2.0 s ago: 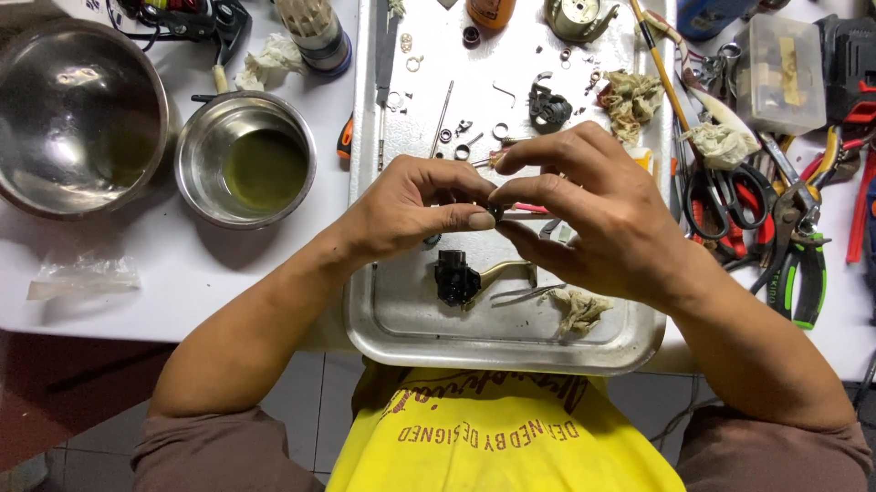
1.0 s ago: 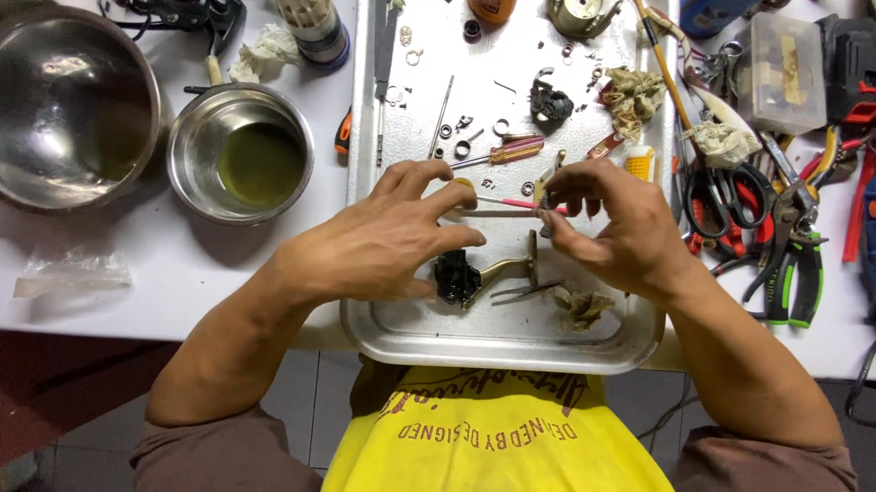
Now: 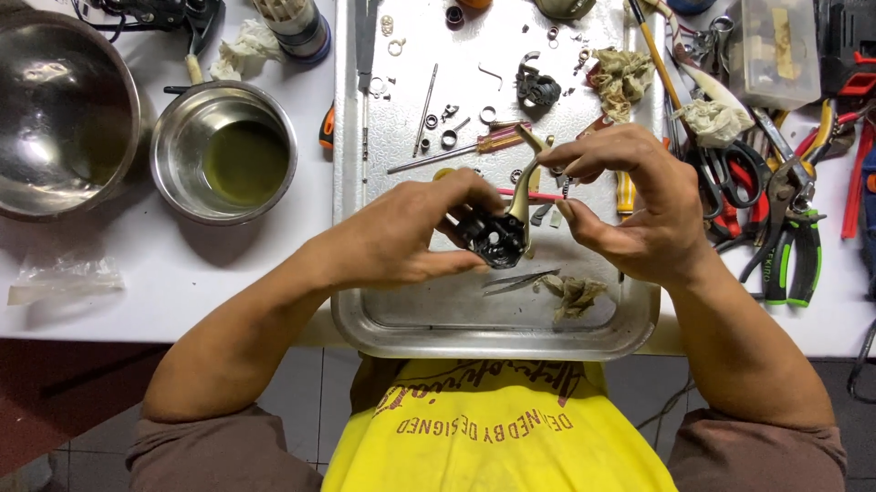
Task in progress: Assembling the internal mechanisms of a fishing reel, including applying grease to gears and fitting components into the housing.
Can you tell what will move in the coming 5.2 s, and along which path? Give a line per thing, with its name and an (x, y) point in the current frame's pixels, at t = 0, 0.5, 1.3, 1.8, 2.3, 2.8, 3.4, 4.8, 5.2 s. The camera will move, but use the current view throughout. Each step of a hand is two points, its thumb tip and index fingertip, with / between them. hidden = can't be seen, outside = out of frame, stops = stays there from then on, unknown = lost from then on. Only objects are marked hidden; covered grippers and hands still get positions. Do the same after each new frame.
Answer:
black reel body with gold foot: (500, 235) (496, 208) (502, 197) (503, 189) (488, 201) stops
small dark toothed gear: (564, 187) (513, 219) (508, 214) (508, 205) hidden hidden hidden hidden hidden
left hand: (482, 271)/(500, 210) (492, 249)/(507, 172) (494, 239)/(502, 156) (495, 230)/(506, 136) (491, 226)/(506, 169) (490, 229)/(509, 170) (487, 228)/(507, 169) (495, 222)/(494, 206) (497, 223)/(511, 178)
right hand: (556, 199)/(573, 168) (508, 237)/(517, 198) (557, 204)/(573, 188) (519, 227)/(523, 196) (506, 226)/(509, 197) (506, 227)/(512, 200) stops

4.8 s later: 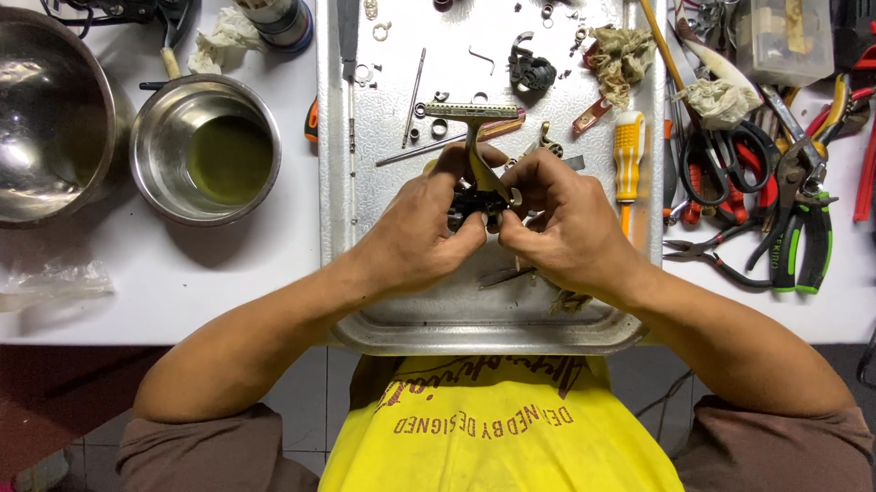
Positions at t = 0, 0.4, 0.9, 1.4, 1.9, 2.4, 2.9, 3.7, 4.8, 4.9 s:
black reel body with gold foot: (480, 195) (480, 195) (481, 200) (492, 190) (501, 188) (506, 192) stops
small dark toothed gear: hidden hidden hidden (501, 201) (513, 206) (515, 203) (516, 214) stops
left hand: (487, 215)/(487, 198) (490, 215)/(503, 168) (486, 218)/(503, 179) (492, 231)/(493, 144) (495, 231)/(491, 138) (497, 236)/(489, 179) (497, 248)/(494, 189) stops
right hand: (502, 216)/(506, 197) (502, 217)/(505, 198) (499, 221)/(514, 206) (508, 207)/(512, 182) (541, 214)/(533, 179) (519, 223)/(512, 227) (515, 222)/(512, 242) (516, 222)/(513, 239) (526, 216)/(515, 232) (522, 218)/(518, 236)

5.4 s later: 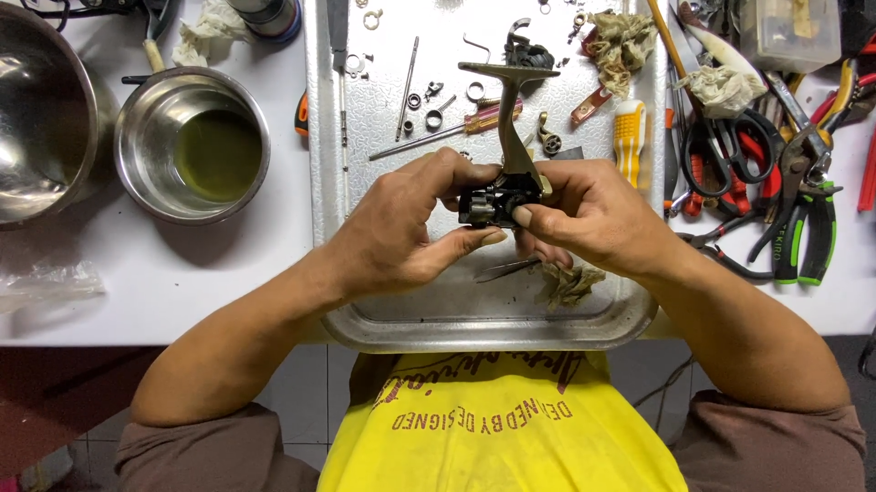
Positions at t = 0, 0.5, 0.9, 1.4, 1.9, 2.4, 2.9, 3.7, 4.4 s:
black reel body with gold foot: (505, 193) (504, 185) (487, 184) (483, 185) (483, 187) (489, 184) (498, 165) (488, 166) (495, 166)
small dark toothed gear: (513, 206) (509, 196) hidden hidden hidden (497, 197) (503, 188) (496, 191) (496, 195)
left hand: (496, 239)/(491, 177) (491, 224)/(490, 167) (486, 209)/(485, 170) (478, 210)/(481, 170) (477, 211)/(472, 179) (498, 223)/(498, 163) (477, 196)/(488, 151) (482, 205)/(483, 144) (484, 203)/(486, 147)
right hand: (516, 218)/(506, 219) (516, 207)/(503, 209) (508, 213)/(520, 229) (510, 207)/(524, 220) (511, 207)/(532, 223) (506, 201)/(510, 216) (551, 216)/(549, 213) (512, 229)/(511, 180) (513, 234)/(512, 192)

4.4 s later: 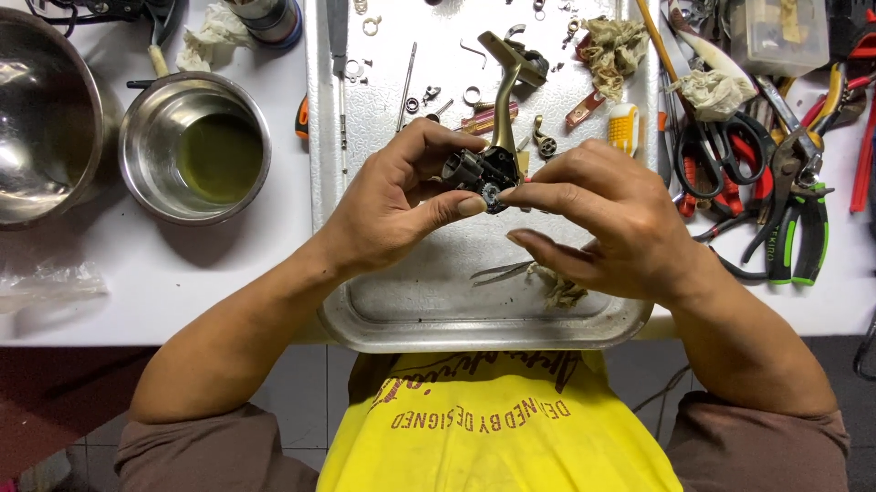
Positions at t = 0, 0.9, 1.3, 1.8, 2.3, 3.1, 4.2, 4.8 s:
black reel body with gold foot: (490, 167) (494, 176) (484, 161) (420, 116) (403, 103) (367, 83) (384, 95) (384, 95)
small dark toothed gear: (491, 195) (496, 202) (480, 185) (415, 138) (402, 128) (368, 105) (389, 118) (387, 117)
pink-handled small brush: (531, 181) (531, 181) (531, 181) (531, 181) (479, 172) (483, 160) (476, 144) (480, 148)
left hand: (479, 203)/(481, 149) (482, 210)/(489, 158) (463, 183)/(478, 131) (376, 113)/(407, 45) (357, 105)/(383, 32) (306, 74)/(340, 33) (339, 97)/(375, 59) (339, 92)/(376, 57)
right hand: (508, 234)/(506, 192) (509, 226)/(502, 191) (556, 267)/(563, 227) (573, 289)/(587, 274) (515, 167)/(512, 154) (495, 177)/(485, 162) (482, 155)/(480, 145) (487, 159)/(477, 152)

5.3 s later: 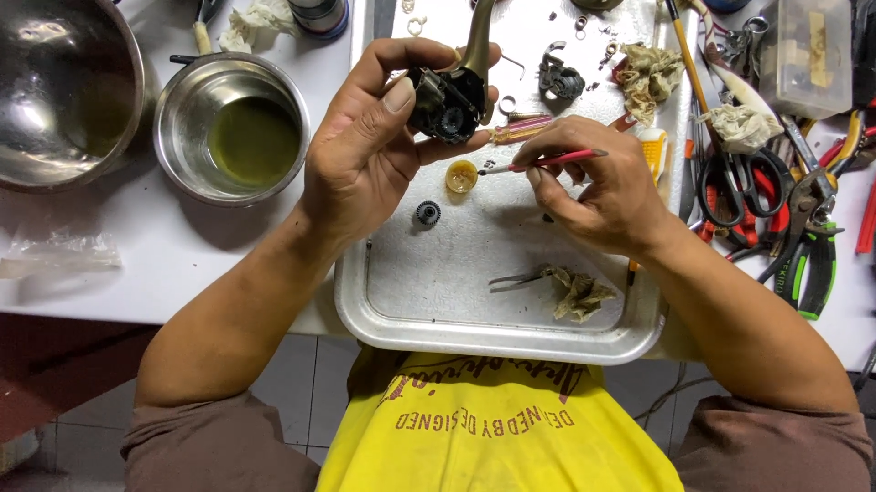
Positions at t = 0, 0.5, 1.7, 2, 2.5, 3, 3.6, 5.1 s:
black reel body with gold foot: (452, 98) (455, 102) (493, 148) (492, 149) (495, 150) (497, 152) (435, 89) (491, 152)
small dark toothed gear: (453, 120) (456, 124) (487, 172) (486, 172) (489, 173) (490, 175) (437, 107) (489, 174)
pink-handled small brush: (539, 161) (533, 163) (615, 172) (614, 172) (601, 199) (606, 204) (526, 168) (612, 168)
left hand: (410, 93)/(446, 62) (417, 99)/(452, 64) (450, 140)/(491, 120) (452, 141)/(489, 121) (456, 142)/(493, 122) (456, 142)/(492, 123) (385, 72)/(421, 47) (452, 137)/(493, 120)
right hand: (531, 170)/(523, 164) (518, 172)/(517, 162) (572, 181)/(572, 164) (571, 180)/(567, 163) (555, 195)/(552, 185) (555, 202)/(558, 186) (510, 178)/(507, 167) (582, 178)/(577, 167)

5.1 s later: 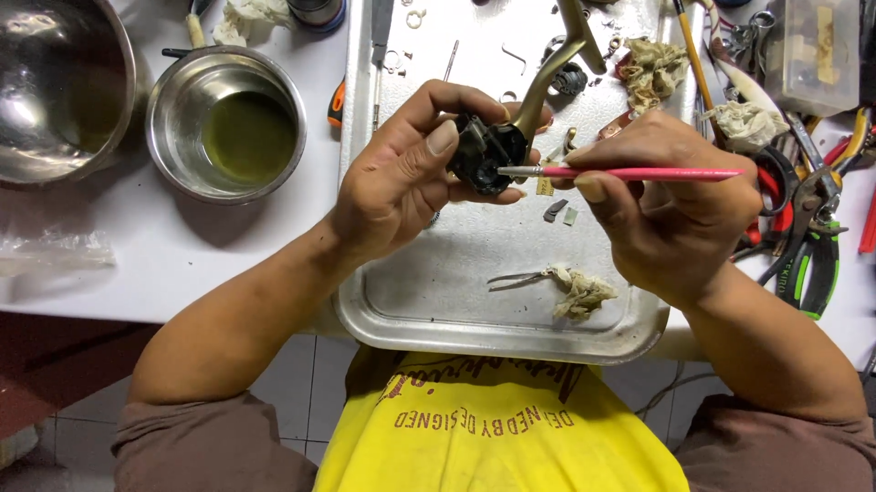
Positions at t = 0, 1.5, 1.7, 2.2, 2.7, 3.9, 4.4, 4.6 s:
black reel body with gold foot: (491, 150) (495, 155) (495, 156) (496, 156) (494, 152) (436, 88) (445, 94) (445, 93)
small dark toothed gear: (489, 174) (491, 177) (491, 179) (492, 179) (489, 176) (439, 107) (447, 113) (447, 112)
pink-handled small brush: (619, 172) (627, 174) (615, 180) (629, 174) (595, 205) (515, 185) (512, 171) (554, 154)
left hand: (451, 135)/(493, 117) (455, 146)/(497, 123) (457, 148)/(498, 126) (459, 154)/(500, 127) (455, 143)/(497, 121) (388, 74)/(424, 48) (400, 83)/(436, 56) (401, 82)/(436, 55)
right hand: (584, 178)/(579, 166) (589, 176)/(589, 165) (575, 177)/(576, 170) (589, 175)/(593, 165) (561, 200)/(562, 185) (497, 187)/(491, 177) (496, 181)/(500, 169) (538, 158)/(528, 161)

